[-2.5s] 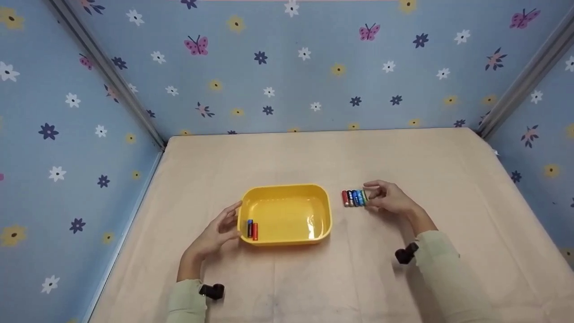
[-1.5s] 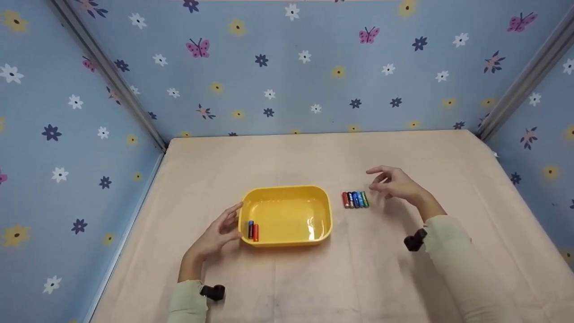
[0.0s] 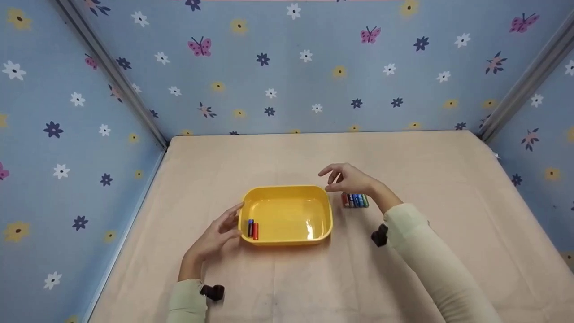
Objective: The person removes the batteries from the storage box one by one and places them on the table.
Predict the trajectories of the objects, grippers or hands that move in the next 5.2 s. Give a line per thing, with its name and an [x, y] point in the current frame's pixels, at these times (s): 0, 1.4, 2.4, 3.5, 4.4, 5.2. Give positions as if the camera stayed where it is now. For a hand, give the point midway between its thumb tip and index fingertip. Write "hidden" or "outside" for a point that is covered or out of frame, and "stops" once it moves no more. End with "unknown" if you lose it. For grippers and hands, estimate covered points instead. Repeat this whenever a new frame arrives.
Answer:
red battery: [256, 231] [256, 231] [256, 231] [259, 236] hidden [278, 233]
right hand: [315, 179] [274, 202] [260, 224] [256, 233] [266, 236] [273, 230]

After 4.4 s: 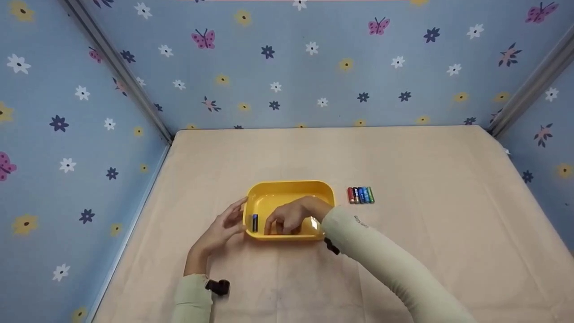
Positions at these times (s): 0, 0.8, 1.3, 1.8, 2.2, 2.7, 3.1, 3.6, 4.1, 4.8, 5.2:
red battery: hidden [283, 228] [286, 223] [303, 214] [310, 206] [325, 197] [338, 192] [359, 190] [376, 188] [378, 192] [375, 193]
right hand: [270, 231] [278, 226] [281, 224] [296, 216] [304, 206] [319, 195] [331, 191] [354, 188] [369, 187] stops

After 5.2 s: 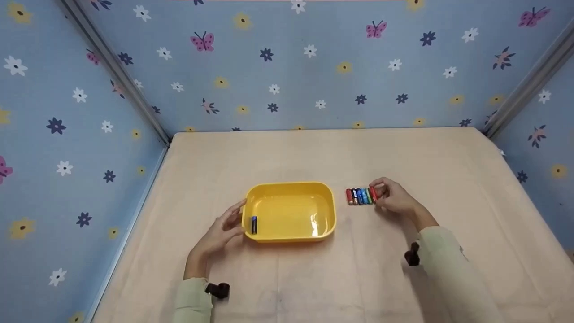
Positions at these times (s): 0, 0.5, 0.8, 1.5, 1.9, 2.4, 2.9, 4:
right hand: [367, 191] [367, 191] [366, 192] [373, 176] [360, 176] [337, 180] [316, 182] [272, 198]

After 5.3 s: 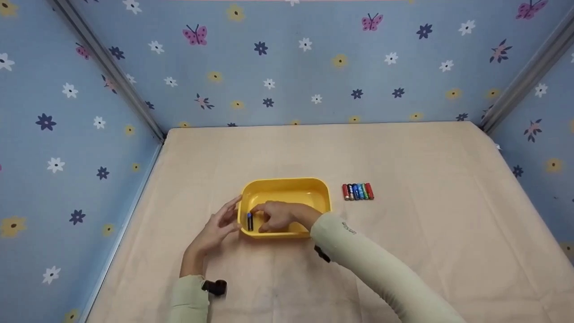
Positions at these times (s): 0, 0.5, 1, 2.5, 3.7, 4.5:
blue and black battery: [250, 222] [255, 231] hidden [273, 219] [295, 196] [321, 182]
right hand: [250, 219] [253, 227] [259, 227] [266, 218] [288, 194] [314, 179]

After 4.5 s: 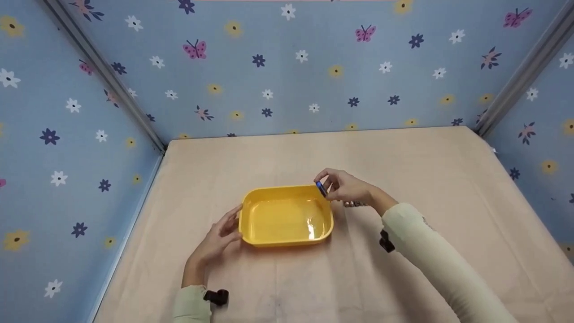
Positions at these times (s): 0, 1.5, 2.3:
blue and black battery: [321, 189] [375, 193] [374, 195]
right hand: [314, 186] [366, 190] [365, 192]

